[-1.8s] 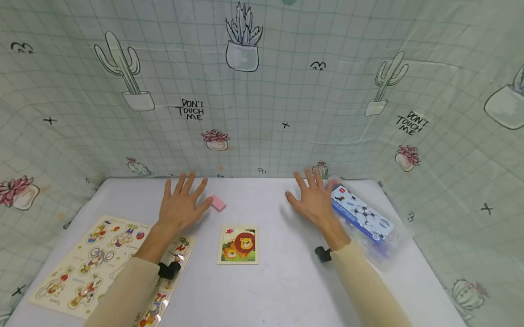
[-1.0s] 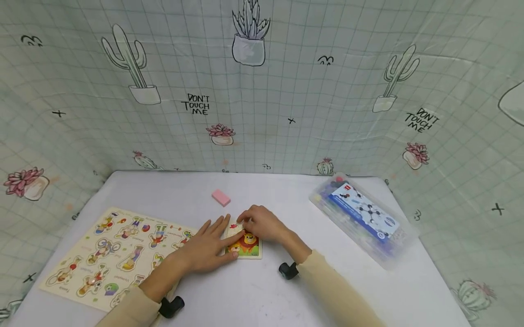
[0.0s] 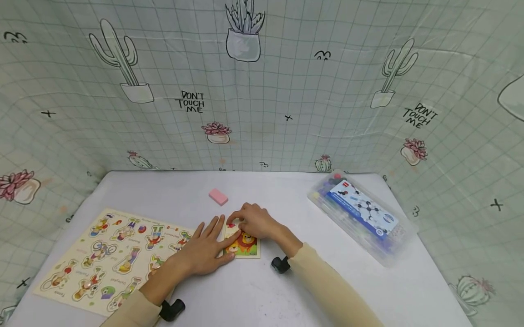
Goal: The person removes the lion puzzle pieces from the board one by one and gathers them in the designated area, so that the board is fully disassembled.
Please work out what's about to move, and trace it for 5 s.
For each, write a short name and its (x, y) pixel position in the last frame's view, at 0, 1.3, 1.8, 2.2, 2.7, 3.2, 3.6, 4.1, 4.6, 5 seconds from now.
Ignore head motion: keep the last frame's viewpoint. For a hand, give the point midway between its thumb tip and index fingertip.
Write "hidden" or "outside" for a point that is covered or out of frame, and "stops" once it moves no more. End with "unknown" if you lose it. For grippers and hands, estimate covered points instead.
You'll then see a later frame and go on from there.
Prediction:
cream puzzle piece with pink mark: (232, 225) (233, 226) (232, 224) (232, 224) (233, 223) (259, 222) (268, 228) stops
right hand: (237, 223) (235, 224) (233, 223) (230, 223) (231, 220) (260, 215) (268, 220) stops

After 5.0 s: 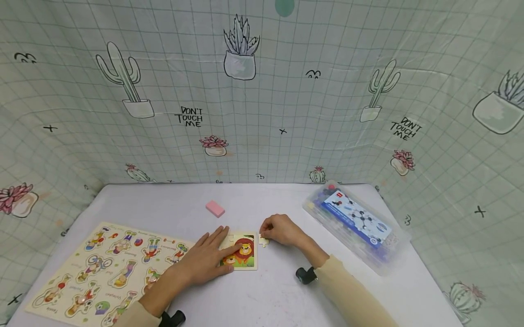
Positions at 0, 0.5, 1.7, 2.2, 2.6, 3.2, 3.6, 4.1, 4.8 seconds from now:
right hand: (264, 234) (264, 233) (243, 231) (239, 235) stops

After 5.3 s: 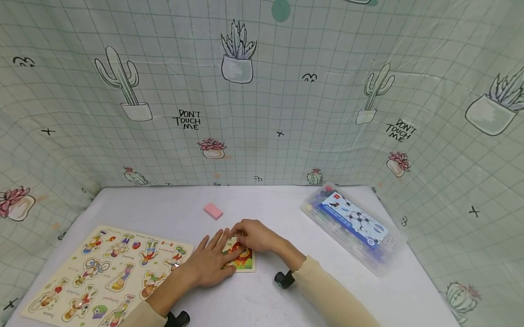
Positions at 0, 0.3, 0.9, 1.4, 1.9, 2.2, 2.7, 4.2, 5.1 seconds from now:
puzzle piece with red lion mane: (236, 240) (236, 239) (241, 237) (258, 234) (272, 238) stops
right hand: (237, 236) (237, 235) (241, 232) (258, 227) (273, 232) (277, 234) stops

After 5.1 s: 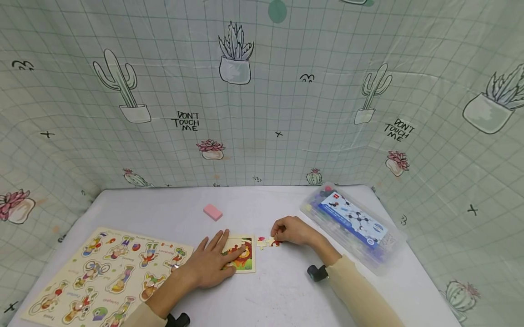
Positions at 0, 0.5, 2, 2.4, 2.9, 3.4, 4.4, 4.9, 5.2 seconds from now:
right hand: (276, 236) (276, 236) (249, 243) (247, 244) (247, 242) (248, 243) (248, 236) stops

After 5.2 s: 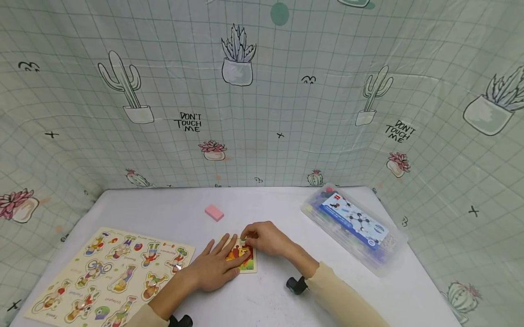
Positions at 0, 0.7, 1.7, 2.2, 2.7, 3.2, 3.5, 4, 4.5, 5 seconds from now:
puzzle corner with dark foliage and mane: (244, 243) (275, 235) (289, 245) stops
right hand: (246, 239) (274, 230) (289, 237) (290, 236) (289, 236) (288, 236) (288, 237) (288, 237) (288, 237) (266, 232)

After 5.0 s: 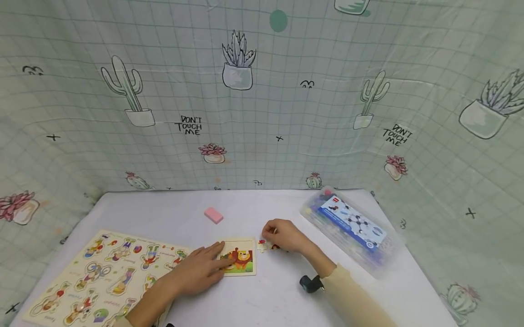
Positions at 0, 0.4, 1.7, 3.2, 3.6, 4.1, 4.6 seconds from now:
puzzle edge piece with green leaves: (228, 255) (228, 255) (228, 255) (225, 254) (224, 253) (224, 253) (246, 242)
right hand: (266, 234) (237, 249) (229, 249) (230, 250) (228, 249) (228, 248) (250, 237)

